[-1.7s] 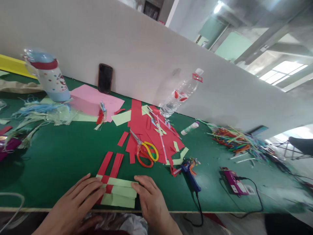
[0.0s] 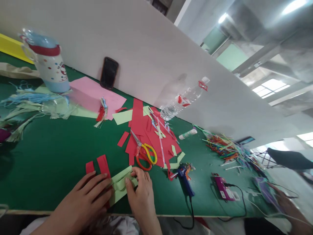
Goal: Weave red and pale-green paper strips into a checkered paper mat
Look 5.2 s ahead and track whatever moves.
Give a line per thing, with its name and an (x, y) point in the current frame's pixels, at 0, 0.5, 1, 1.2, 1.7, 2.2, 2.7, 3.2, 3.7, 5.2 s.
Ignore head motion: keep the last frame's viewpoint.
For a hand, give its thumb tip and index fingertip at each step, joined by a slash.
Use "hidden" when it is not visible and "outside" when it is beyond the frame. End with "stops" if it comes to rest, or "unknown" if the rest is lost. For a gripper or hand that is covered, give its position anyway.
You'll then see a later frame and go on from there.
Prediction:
red and pale-green woven paper mat: (112, 185) (113, 184) (113, 184) (111, 184) (112, 184) (106, 184) (104, 163) (106, 149) (111, 144) (114, 148)
left hand: (112, 202)/(114, 191) (113, 203)/(116, 192) (112, 204)/(116, 193) (109, 205)/(115, 194) (112, 202)/(116, 193) (94, 188)/(97, 174) (84, 167)/(65, 149) (114, 149)/(102, 133) (121, 145)/(110, 129) (106, 147)/(116, 144)
right hand: (130, 179)/(131, 172) (130, 182)/(131, 168) (130, 178)/(128, 175) (132, 178)/(128, 174) (126, 186)/(129, 166) (126, 179)/(122, 181) (128, 159)/(126, 160) (127, 146)/(126, 141) (124, 152)/(119, 148) (123, 152)/(119, 151)

